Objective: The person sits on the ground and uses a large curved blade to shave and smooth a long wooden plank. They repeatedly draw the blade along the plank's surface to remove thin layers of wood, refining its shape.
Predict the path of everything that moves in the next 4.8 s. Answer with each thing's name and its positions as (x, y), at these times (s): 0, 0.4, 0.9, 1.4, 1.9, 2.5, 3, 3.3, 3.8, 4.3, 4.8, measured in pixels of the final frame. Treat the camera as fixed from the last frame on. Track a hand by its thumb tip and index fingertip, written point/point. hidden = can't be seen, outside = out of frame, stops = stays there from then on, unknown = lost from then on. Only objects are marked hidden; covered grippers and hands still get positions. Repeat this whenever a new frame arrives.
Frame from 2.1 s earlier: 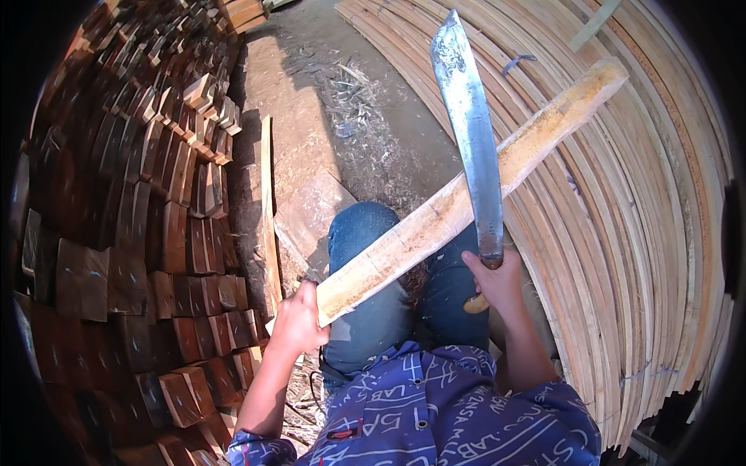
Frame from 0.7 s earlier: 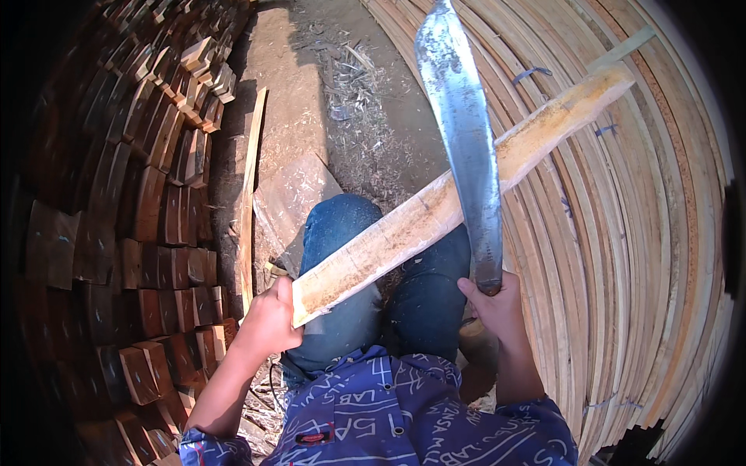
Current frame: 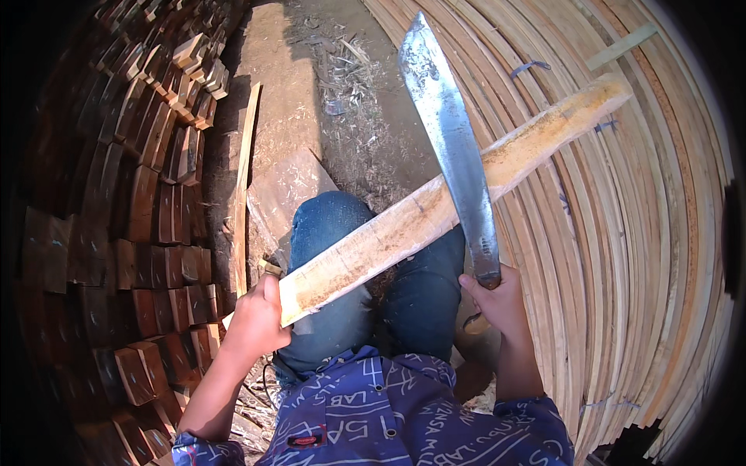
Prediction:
long steel machete with wooden handle: (462, 169) (373, 227) (483, 161) (540, 178) (488, 159) (548, 170) (535, 146) (541, 156) (501, 151) (397, 189) (521, 155)
long pale rough-edged wooden plank: (437, 207) (442, 196) (444, 207) (449, 206) (448, 195) (447, 200) (447, 191) (445, 208) (449, 199) (449, 192) (444, 205)
right hand: (462, 276)/(472, 284) (433, 304)/(445, 298) (472, 269)/(481, 277) (479, 268)/(488, 277) (459, 272)/(468, 281) (476, 258)/(485, 263) (468, 247)/(477, 256) (485, 253)/(495, 260) (463, 266)/(474, 272) (438, 292)/(446, 281) (472, 261)/(484, 265)

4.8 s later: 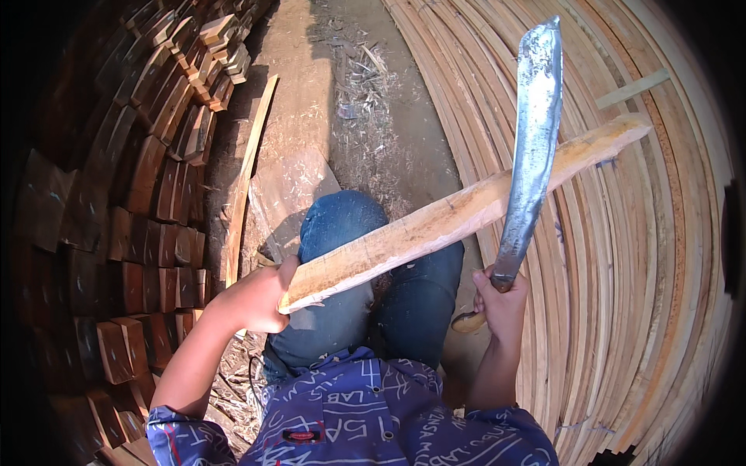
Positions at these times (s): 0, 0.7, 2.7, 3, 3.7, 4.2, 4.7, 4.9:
long steel machete with wooden handle: (529, 181) (530, 183) (470, 180) (527, 177) (490, 170) (376, 220) (545, 175) (486, 179)
right hand: (473, 273)/(483, 279) (477, 279)/(488, 283) (462, 285)/(471, 288) (468, 276)/(476, 281) (459, 288)/(467, 287) (438, 301)/(445, 290) (480, 279)/(488, 280) (468, 291)/(478, 291)

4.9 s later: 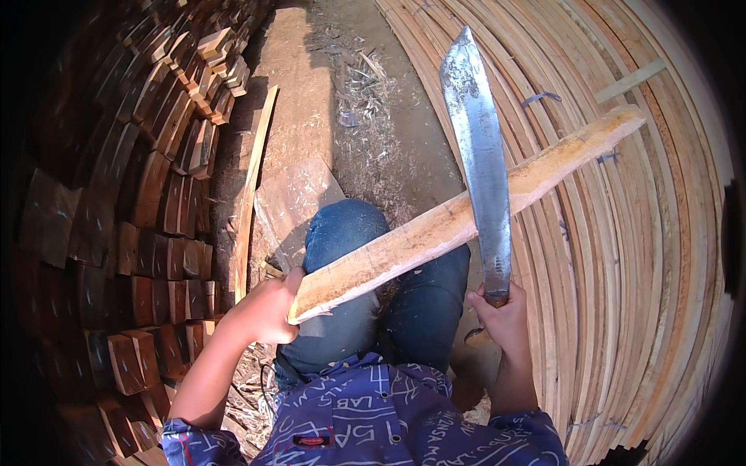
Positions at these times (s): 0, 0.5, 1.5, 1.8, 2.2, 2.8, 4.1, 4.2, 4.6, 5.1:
long steel machete with wooden handle: (486, 181) (543, 185) (539, 184) (527, 178) (562, 194) (540, 189) (327, 245) (326, 258) (370, 198) (372, 234)
long pale rough-edged wooden plank: (455, 223) (455, 212) (453, 213) (452, 215) (452, 213) (449, 209) (418, 195) (422, 196) (433, 181) (418, 196)
left hand: (290, 328)/(295, 288) (292, 328)/(298, 287) (292, 327)/(296, 287) (289, 326)/(297, 285) (293, 328)/(300, 287) (291, 329)/(299, 285) (312, 347)/(322, 312) (317, 345)/(322, 312) (321, 344)/(315, 313) (324, 344)/(315, 312)
right hand: (473, 293)/(483, 293) (480, 287)/(487, 288) (484, 290)/(491, 291) (483, 288)/(490, 290) (476, 296)/(482, 297) (480, 294)/(485, 295) (413, 286)/(425, 275) (417, 279)/(430, 270) (448, 272)/(458, 261) (467, 265)/(473, 253)

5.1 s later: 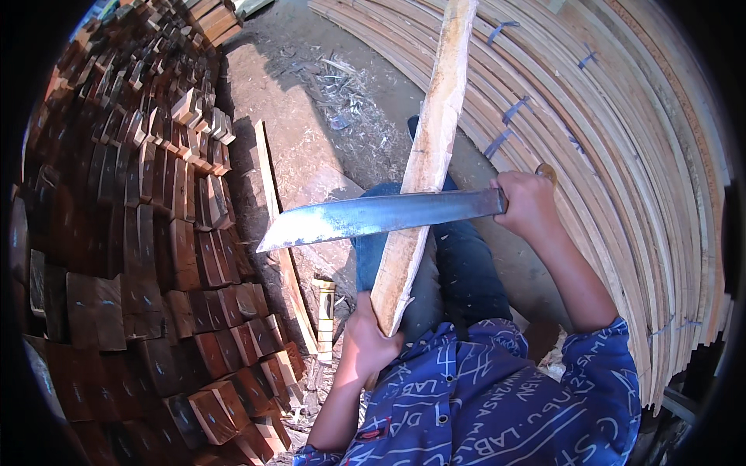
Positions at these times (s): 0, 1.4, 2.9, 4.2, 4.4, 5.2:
long steel machete with wooden handle: (402, 211) (414, 223) (400, 249) (414, 97) (372, 251) (423, 93)
long pale rough-edged wooden plank: (429, 161) (418, 159) (416, 170) (396, 164) (402, 162) (412, 160)
left hand: (394, 328)/(376, 301) (385, 324)/(361, 301) (384, 323)/(359, 299) (378, 321)/(360, 296) (379, 321)/(363, 295) (377, 332)/(372, 283)
right hand: (498, 207)/(499, 193) (509, 209)/(512, 198) (479, 210)/(486, 194) (499, 166)/(505, 155) (460, 222)/(462, 209) (499, 145)/(505, 140)

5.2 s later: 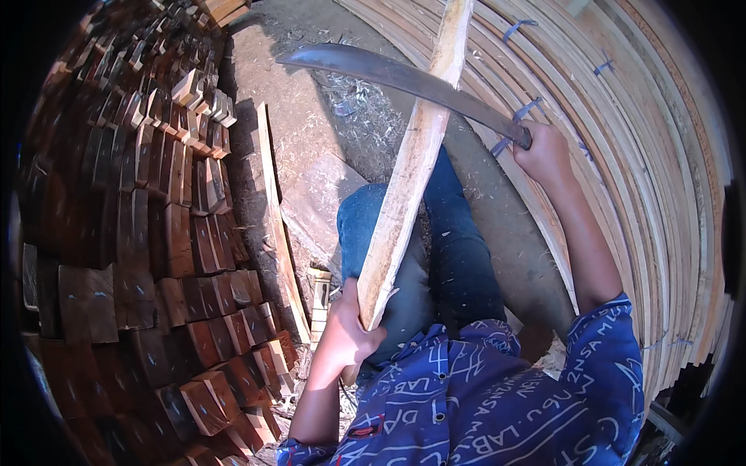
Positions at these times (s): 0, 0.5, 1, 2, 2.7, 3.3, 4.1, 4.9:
long steel machete with wooden handle: (431, 89) (429, 100) (396, 256) (423, 139) (425, 127) (352, 177) (375, 227) (378, 259)
long pale rough-edged wooden plank: (416, 157) (413, 152) (454, 160) (398, 171) (407, 176) (383, 179) (403, 186) (403, 180)
left hand: (370, 332)/(367, 282) (364, 340)/(366, 292) (347, 318)/(327, 298) (367, 357)/(367, 331) (365, 356)/(374, 324) (375, 358)/(378, 327) (386, 355)/(384, 322) (387, 349)/(380, 319)
right hand: (507, 149)/(514, 144) (509, 186)/(514, 178) (473, 267)/(478, 257) (511, 196)/(519, 185) (517, 176)/(522, 170) (452, 239)/(461, 237) (461, 203)/(467, 187) (468, 227)/(474, 212)

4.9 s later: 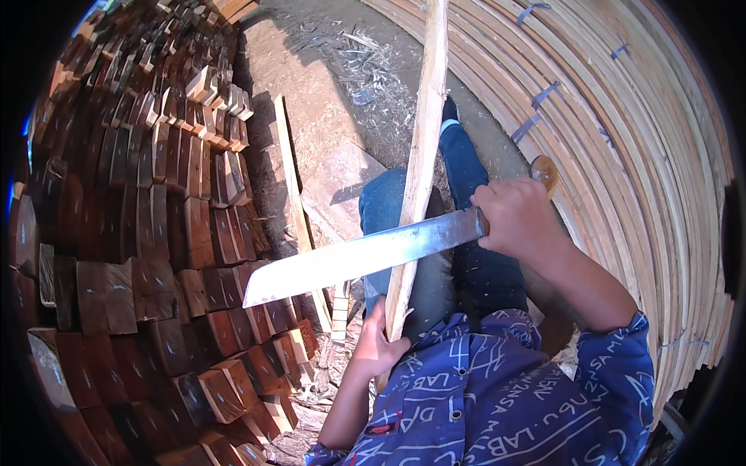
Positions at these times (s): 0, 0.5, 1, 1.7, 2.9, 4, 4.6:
long steel machete with wooden handle: (396, 246) (370, 262) (388, 218) (434, 142) (522, 112) (488, 122) (504, 105)
long pale rough-edged wooden plank: (422, 165) (418, 170) (401, 178) (468, 144) (498, 160) (486, 170) (484, 157)
left hand: (405, 339)/(400, 308) (401, 342)/(402, 307) (377, 331)/(398, 304) (375, 319)/(379, 298) (392, 318)/(380, 290) (386, 325)/(376, 296) (381, 319)/(372, 294)
right hand: (488, 214)/(494, 198) (468, 243)/(472, 229) (479, 265)/(488, 260) (463, 268)/(484, 276) (511, 220)/(524, 232) (510, 243)/(525, 251) (514, 231)/(528, 241)

